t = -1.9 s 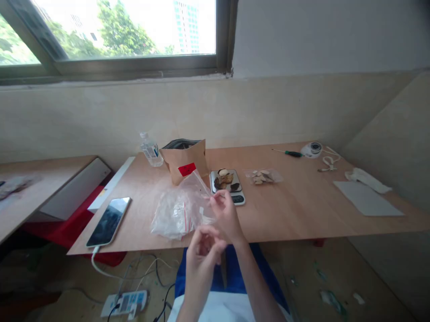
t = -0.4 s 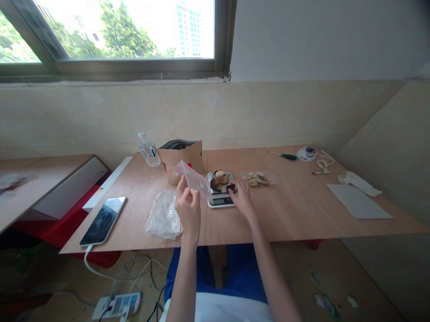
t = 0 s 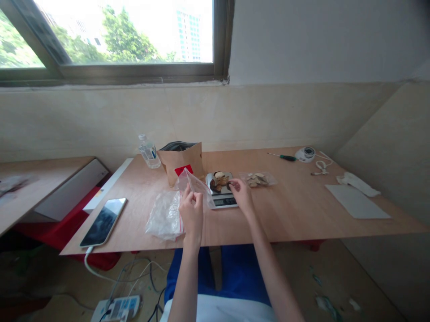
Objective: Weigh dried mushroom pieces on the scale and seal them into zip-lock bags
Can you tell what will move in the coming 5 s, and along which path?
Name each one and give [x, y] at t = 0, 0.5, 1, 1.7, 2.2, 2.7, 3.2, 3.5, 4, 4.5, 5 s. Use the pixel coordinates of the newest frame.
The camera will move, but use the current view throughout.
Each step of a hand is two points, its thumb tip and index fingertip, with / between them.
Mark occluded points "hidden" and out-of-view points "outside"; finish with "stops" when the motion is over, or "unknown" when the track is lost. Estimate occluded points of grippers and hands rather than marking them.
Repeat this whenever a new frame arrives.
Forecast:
small clear zip-lock bag: [196, 189] [194, 187] [194, 191] [194, 191] [197, 194] [198, 194] [201, 197] [200, 197] [203, 199] [206, 198] [201, 197]
small dark dried mushroom piece: [230, 183] [205, 196] hidden hidden hidden hidden hidden hidden hidden hidden hidden
bunch of dark dried mushroom slices: [218, 183] [218, 183] [217, 184] [223, 185] [228, 178] [208, 187] [208, 188] [202, 187] [202, 197] stops
pale dried mushroom piece: [218, 174] [218, 174] [218, 174] [218, 174] [218, 174] [218, 174] [218, 174] [218, 174] [214, 174] [212, 169] [205, 204]
right hand: [231, 184]/[229, 182] [206, 191]/[201, 194] [214, 188]/[216, 176] [221, 185]/[221, 178] [227, 178]/[225, 172] [207, 190]/[201, 180] [210, 192]/[204, 183] [205, 191]/[197, 179] [214, 178]/[211, 172] [213, 173]/[213, 169] [212, 197]/[214, 181]

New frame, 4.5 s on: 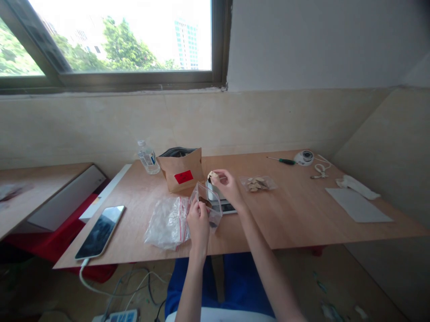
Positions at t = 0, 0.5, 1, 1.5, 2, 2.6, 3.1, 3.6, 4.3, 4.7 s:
small clear zip-lock bag: [207, 205] [202, 203] [212, 199] [222, 206] [225, 214] stops
bunch of dark dried mushroom slices: [206, 203] [203, 204] [212, 202] [223, 207] [221, 214] stops
pale dried mushroom piece: [213, 176] [207, 213] [218, 207] [231, 216] stops
left hand: [201, 204]/[207, 214] [194, 203]/[202, 211] [197, 202]/[197, 200] [212, 205]/[217, 204] [207, 203]/[209, 203] [203, 203]/[207, 205] [206, 204]/[207, 206] stops
right hand: [213, 178]/[213, 174] [213, 203]/[215, 186] [229, 197]/[220, 194] [235, 200]/[227, 194] [241, 201]/[237, 204] [243, 201]/[239, 199] [245, 201]/[242, 201] [246, 202]/[243, 202] [241, 202]/[240, 202] [241, 202]/[240, 203]

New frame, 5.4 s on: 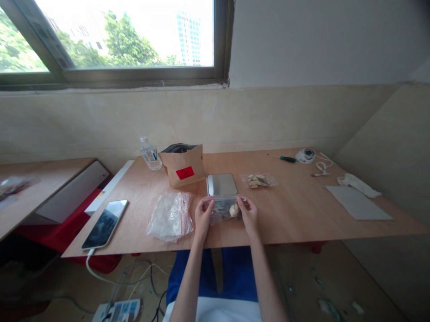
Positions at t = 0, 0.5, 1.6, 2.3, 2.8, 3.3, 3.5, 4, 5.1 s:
pale dried mushroom piece: [234, 210] [234, 211] [233, 212] [232, 213] [232, 214] [231, 215] [230, 215] [229, 216] [225, 212]
left hand: [213, 202]/[213, 198] [212, 202]/[212, 201] [215, 203]/[215, 202] [217, 204]/[217, 202] [218, 205]/[218, 204] [219, 206]/[219, 205] [220, 206]/[220, 205] [219, 205]/[220, 204] [209, 201]/[212, 202]
right hand: [238, 199]/[236, 198] [239, 199]/[237, 199] [235, 201]/[234, 200] [235, 202]/[233, 201] [232, 203]/[231, 203] [230, 206]/[229, 205] [229, 205]/[228, 205] [226, 204]/[225, 203] [232, 197]/[223, 201]

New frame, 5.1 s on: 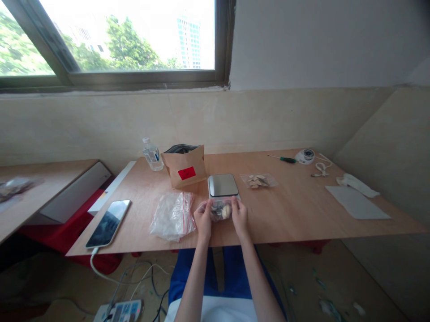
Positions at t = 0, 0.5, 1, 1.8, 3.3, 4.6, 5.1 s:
small clear zip-lock bag: [221, 209] [218, 208] [222, 210] [263, 195] [262, 180] stops
brown paper pouch with red label: [185, 166] [185, 166] [185, 166] [185, 166] [193, 182] stops
bunch of dark dried mushroom slices: [218, 211] [211, 212] [223, 213] hidden [261, 184] stops
pale dried mushroom piece: [226, 211] [219, 211] [231, 212] hidden [268, 183] stops
left hand: [211, 201]/[214, 202] [195, 200]/[203, 206] [200, 200]/[215, 206] [175, 147]/[168, 138] [188, 188]/[190, 184] [193, 188]/[194, 185] [192, 188]/[193, 185]
right hand: [234, 196]/[225, 201] [247, 195]/[233, 199] [243, 194]/[236, 201] [255, 194]/[269, 187] unknown

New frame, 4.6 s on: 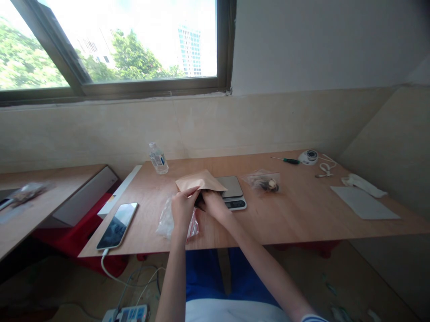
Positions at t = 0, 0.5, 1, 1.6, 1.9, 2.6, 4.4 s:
bunch of brown and pale mushroom pieces: hidden [206, 197] [212, 189] [232, 184] [227, 184] [228, 184] [230, 185]
left hand: [198, 190]/[199, 187] [198, 189]/[199, 187] [198, 184]/[199, 181] [193, 179]/[194, 177] [194, 180]/[195, 178] [194, 181]/[195, 179] [196, 190]/[197, 186]
right hand: [199, 201]/[198, 192] [203, 203]/[200, 201] [210, 198]/[204, 194] [237, 185]/[236, 182] [229, 182]/[228, 181] [226, 187]/[225, 183] unknown

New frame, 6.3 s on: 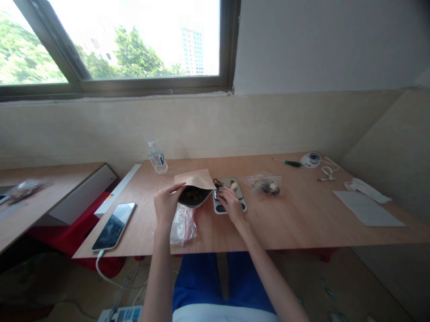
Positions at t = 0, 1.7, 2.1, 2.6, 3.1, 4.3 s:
small tan dried mushroom piece: hidden hidden [214, 197] [234, 193] stops
left hand: [184, 187]/[184, 184] [187, 194]/[188, 191] [183, 191]/[184, 187] [184, 192]/[185, 188] [186, 192]/[187, 188] [190, 199]/[192, 196]

